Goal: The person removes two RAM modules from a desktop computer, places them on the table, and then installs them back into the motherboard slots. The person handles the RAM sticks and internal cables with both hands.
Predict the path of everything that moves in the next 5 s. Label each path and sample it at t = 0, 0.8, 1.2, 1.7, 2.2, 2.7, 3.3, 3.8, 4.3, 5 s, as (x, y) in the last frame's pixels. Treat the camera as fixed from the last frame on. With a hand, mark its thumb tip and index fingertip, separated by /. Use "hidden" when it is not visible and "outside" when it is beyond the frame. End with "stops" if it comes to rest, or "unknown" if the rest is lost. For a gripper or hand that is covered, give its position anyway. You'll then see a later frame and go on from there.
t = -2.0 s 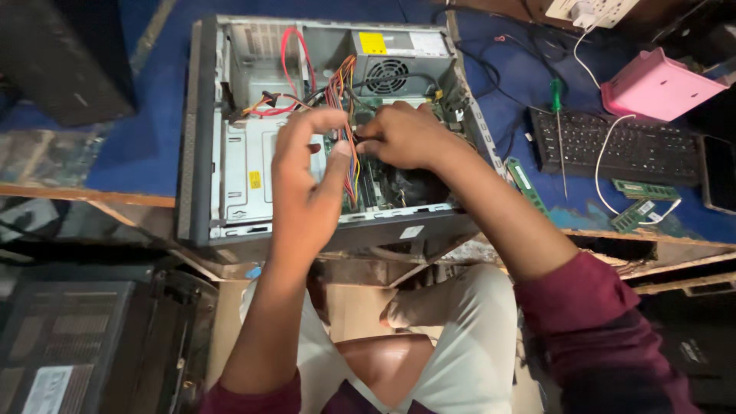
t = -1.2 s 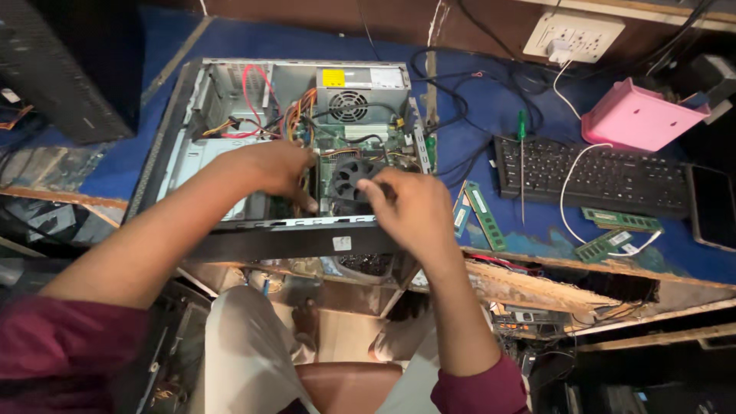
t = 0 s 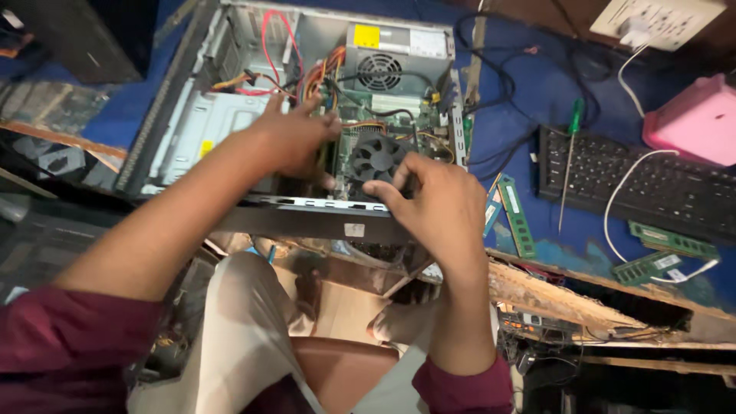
black power cable: (474, 55) (474, 55) (474, 55) (474, 55) (474, 55) (474, 55) (488, 112) (481, 110) (466, 67) (466, 69)
green RAM stick: (327, 159) (323, 170) (325, 169) (329, 170) (337, 170) (343, 162) (333, 167) stops
left hand: (328, 190)/(342, 124) (282, 114)/(265, 67) (276, 146)/(264, 88) (277, 130)/(268, 80) (264, 160)/(272, 117) (266, 148)/(274, 112) (275, 143)/(273, 108) (296, 143)/(294, 102) (303, 147)/(298, 109) (312, 159)/(282, 112)
right hand: (366, 186)/(404, 190) (330, 205)/(329, 143) (338, 190)/(333, 159) (336, 192)/(339, 167) (337, 149)/(341, 131) (352, 124)/(344, 109) (490, 121)/(492, 102) (476, 124)/(476, 110) (487, 71)/(490, 62) (486, 74)/(486, 68)

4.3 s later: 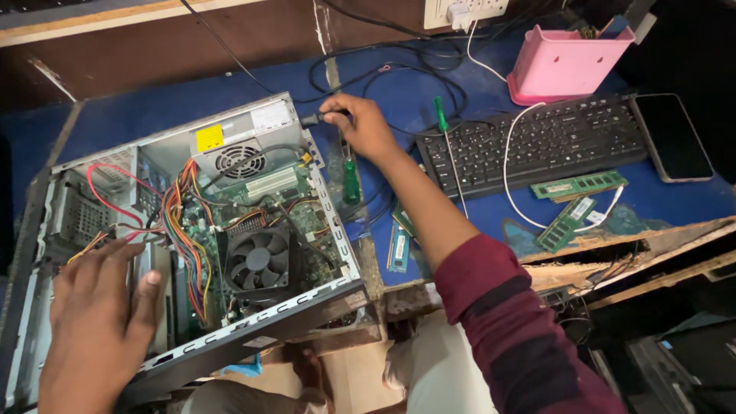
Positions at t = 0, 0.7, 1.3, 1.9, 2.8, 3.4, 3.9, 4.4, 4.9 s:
black power cable: (315, 118) (318, 119) (320, 116) (329, 97) (316, 121) (297, 120) (296, 141) stops
left hand: (154, 277)/(137, 245) (180, 279)/(135, 248) (178, 279)/(138, 257) (159, 288)/(115, 259) (123, 299)/(90, 267) outside (3, 304)/outside (151, 298)/(133, 276) (140, 303)/(135, 278)
right hand: (327, 117)/(325, 109) (332, 118)/(327, 114) (318, 119)/(321, 110) (327, 124)/(333, 111) (305, 140)/(306, 120) (275, 142)/(302, 102) (255, 216)/(252, 172) (301, 210)/(289, 193) (299, 225)/(283, 210)

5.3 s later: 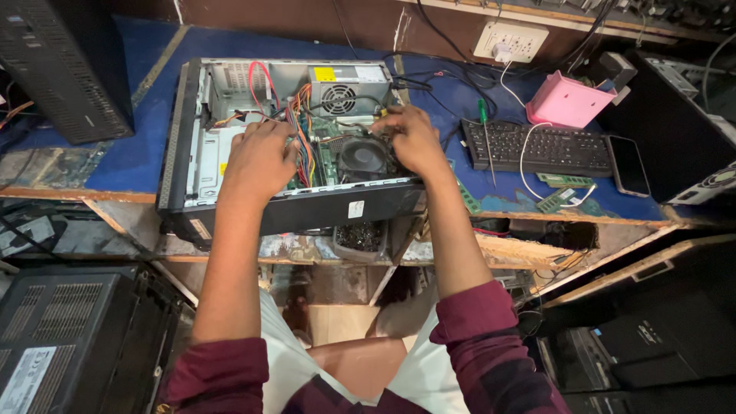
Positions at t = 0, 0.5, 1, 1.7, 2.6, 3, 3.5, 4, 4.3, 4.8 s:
left hand: (294, 148)/(291, 132) (296, 147)/(294, 132) (299, 145)/(294, 131) (298, 145)/(294, 133) (290, 144)/(298, 126) (383, 387)/(391, 368) (382, 377)/(394, 349) (388, 401)/(399, 365) (392, 386)/(408, 357) (390, 390)/(403, 361)
right hand: (397, 139)/(376, 127) (396, 138)/(373, 131) (395, 137)/(372, 132) (396, 141)/(372, 133) (396, 135)/(379, 116) (390, 121)/(392, 98) (382, 122)/(397, 97) (380, 121)/(404, 90) (379, 119)/(408, 83) (380, 123)/(413, 83)

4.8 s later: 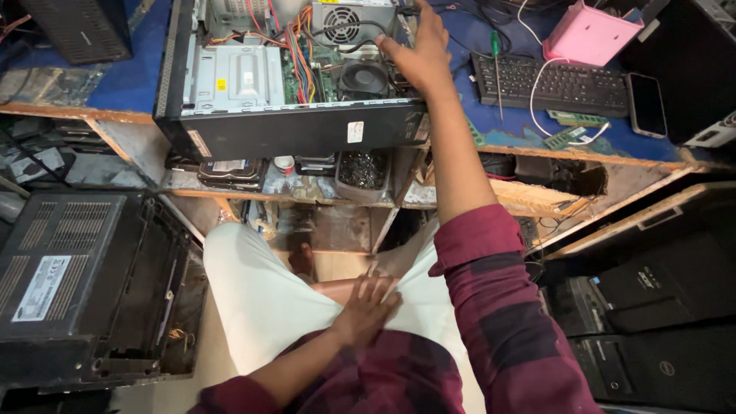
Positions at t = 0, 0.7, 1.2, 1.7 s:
left hand: (383, 319)/(397, 293) (386, 331)/(402, 310) (395, 268)/(396, 218) (271, 38)/outside
right hand: (381, 43)/outside (378, 46)/(421, 1) (418, 10)/(415, 1) (420, 19)/(417, 11)

